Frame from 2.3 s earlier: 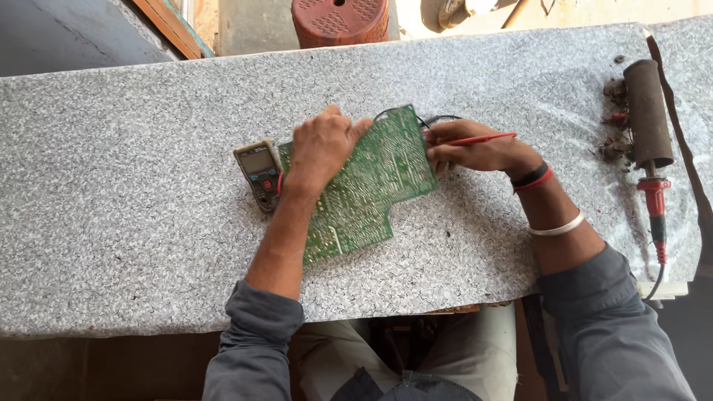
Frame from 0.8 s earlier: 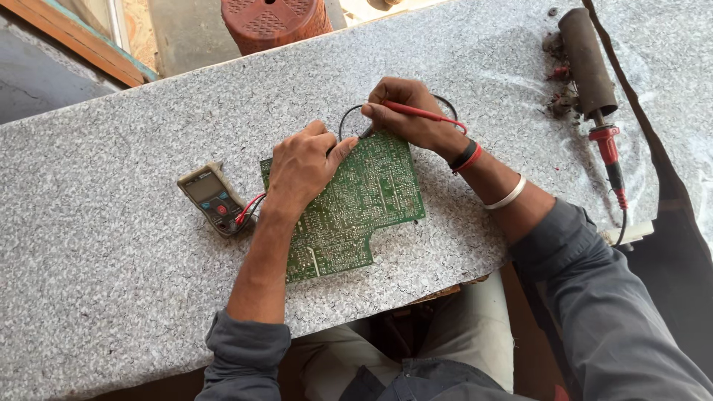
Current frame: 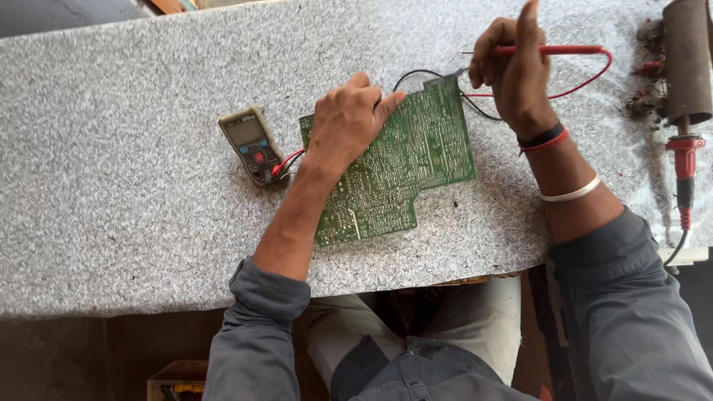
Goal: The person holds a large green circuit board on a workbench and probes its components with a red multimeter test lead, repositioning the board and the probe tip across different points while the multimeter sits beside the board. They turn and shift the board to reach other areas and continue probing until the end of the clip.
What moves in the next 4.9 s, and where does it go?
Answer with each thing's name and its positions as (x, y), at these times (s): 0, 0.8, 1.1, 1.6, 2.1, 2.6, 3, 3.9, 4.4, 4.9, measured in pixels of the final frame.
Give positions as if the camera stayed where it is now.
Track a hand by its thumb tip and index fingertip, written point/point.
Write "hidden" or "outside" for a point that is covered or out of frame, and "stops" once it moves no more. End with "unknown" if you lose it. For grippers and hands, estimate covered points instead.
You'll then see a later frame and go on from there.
large green circuit board: (384, 159) (371, 167) (373, 168) (373, 168) (369, 173) stops
red multimeter test probe: (540, 50) (478, 79) (468, 100) (469, 99) (469, 100) (459, 99) (454, 102) (468, 102) (475, 101) (475, 100)
left hand: (404, 100)/(367, 121) (387, 112)/(354, 127) (387, 112)/(356, 127) (387, 112)/(356, 128) (384, 117)/(352, 132) (383, 118)/(358, 122) (393, 142)/(389, 127) (371, 114)/(358, 101) (380, 120)/(359, 130) (383, 119)/(358, 133)
right hand: (536, 9)/(488, 58) (441, 84)/(432, 85) (429, 112)/(424, 113) (432, 110)/(423, 115) (435, 119)/(429, 125) (434, 111)/(425, 123) (429, 109)/(420, 119) unknown

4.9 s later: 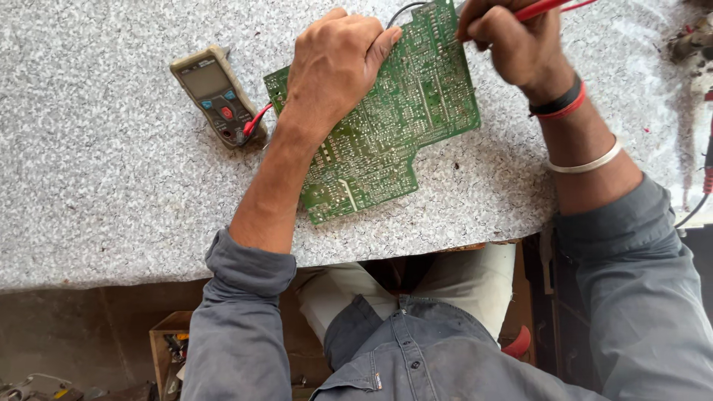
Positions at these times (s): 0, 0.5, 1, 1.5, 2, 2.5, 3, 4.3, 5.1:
red multimeter test probe: (524, 13) (528, 9) (528, 10) (531, 10) (534, 9) (538, 5) outside outside outside
left hand: (401, 38)/(367, 58) (404, 35)/(369, 57) (407, 33)/(372, 53) (407, 34)/(371, 57) (420, 47)/(369, 60) (431, 53)/(377, 57) (434, 50)/(380, 54) (427, 58)/(375, 59) (430, 61)/(381, 54)
right hand: (487, 16)/(471, 39) (489, 16)/(470, 35) (489, 18)/(471, 35) (486, 21)/(470, 36) (487, 23)/(474, 37) (488, 23)/(475, 35) outside outside outside

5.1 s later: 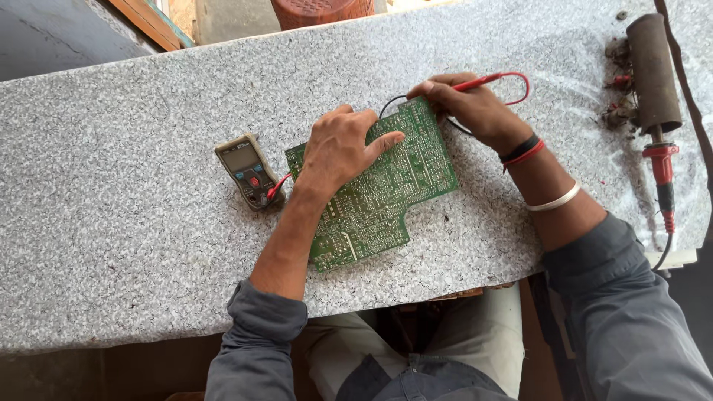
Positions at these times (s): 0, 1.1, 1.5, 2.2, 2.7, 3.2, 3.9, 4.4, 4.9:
large green circuit board: (371, 184) (371, 184) (370, 184) (370, 184) (371, 184) (372, 185) (379, 197) (369, 184) (371, 184)
red multimeter test probe: (458, 88) (462, 85) (467, 80) (458, 87) (459, 86) (459, 86) (475, 73) (462, 87) (462, 87)
right hand: (428, 84)/(412, 98) (435, 76)/(418, 85) (439, 71)/(421, 80) (429, 79)/(412, 90) (429, 79)/(411, 94) (426, 81)/(410, 96) (455, 58)/(430, 66) (430, 85)/(415, 97) (428, 86)/(413, 98)

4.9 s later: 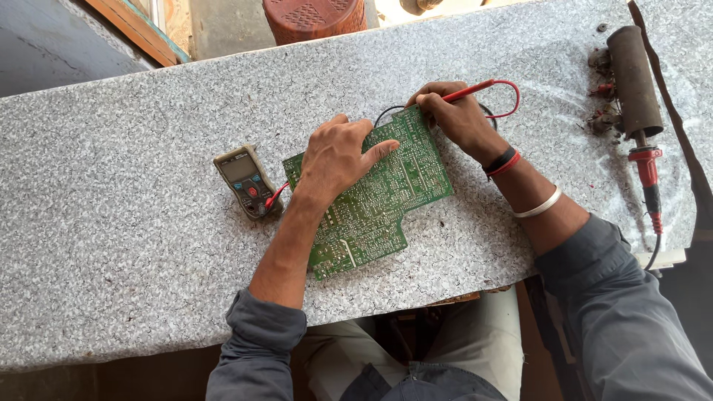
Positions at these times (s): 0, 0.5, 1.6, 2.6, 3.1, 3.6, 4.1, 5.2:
red multimeter test probe: (452, 97) (455, 95) (478, 99) (475, 99) (475, 100) (473, 103) (474, 102) (468, 97)
right hand: (420, 96)/(406, 109) (424, 90)/(412, 100) (448, 102)/(436, 116) (445, 110)/(436, 122) (445, 110)/(437, 123) (443, 110)/(435, 124) (443, 109)/(436, 124) (431, 98)/(428, 107)

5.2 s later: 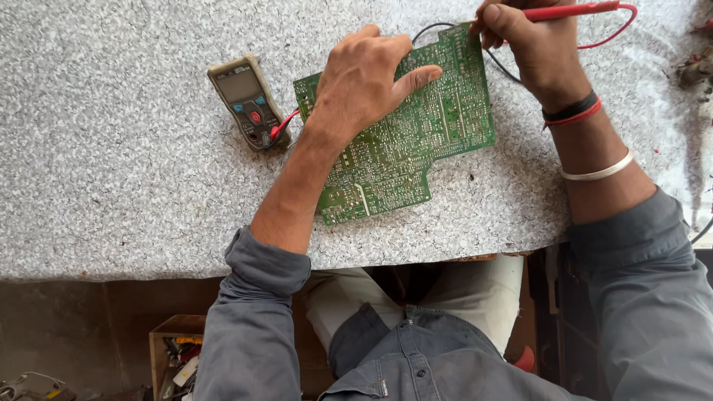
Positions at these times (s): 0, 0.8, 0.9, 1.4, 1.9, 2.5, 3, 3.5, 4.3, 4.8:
red multimeter test probe: (540, 14) (502, 17) (503, 18) (530, 15) (535, 13) (543, 13) (538, 14) (540, 13) (544, 15) (514, 22)
right hand: (490, 12)/(483, 25) (506, 22)/(500, 28) (506, 23)/(500, 26) (501, 22)/(494, 27) (499, 31)/(490, 29) (489, 26)/(486, 26) (485, 28)/(482, 30) (482, 30)/(480, 28) (548, 8)/outside (521, 16)/outside

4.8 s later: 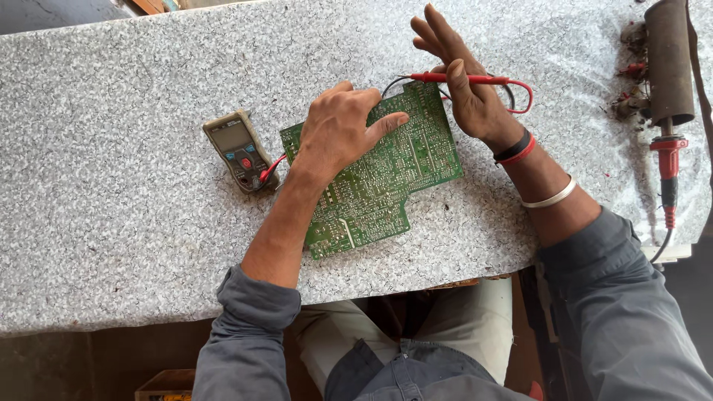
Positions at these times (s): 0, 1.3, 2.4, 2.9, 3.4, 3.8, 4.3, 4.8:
large green circuit board: (371, 167) (371, 167) (352, 154) (355, 153) (355, 153) (355, 153) (366, 165) (372, 165)
red multimeter test probe: (457, 78) (498, 40) (489, 42) (480, 59) (470, 78) (451, 79) (439, 85) (451, 81)
left hand: (407, 125)/(366, 124) (404, 119)/(363, 126) (368, 84)/(343, 109) unknown
right hand: (460, 74)/(437, 10) (529, 17)/outside (512, 18)/(471, 54) unknown

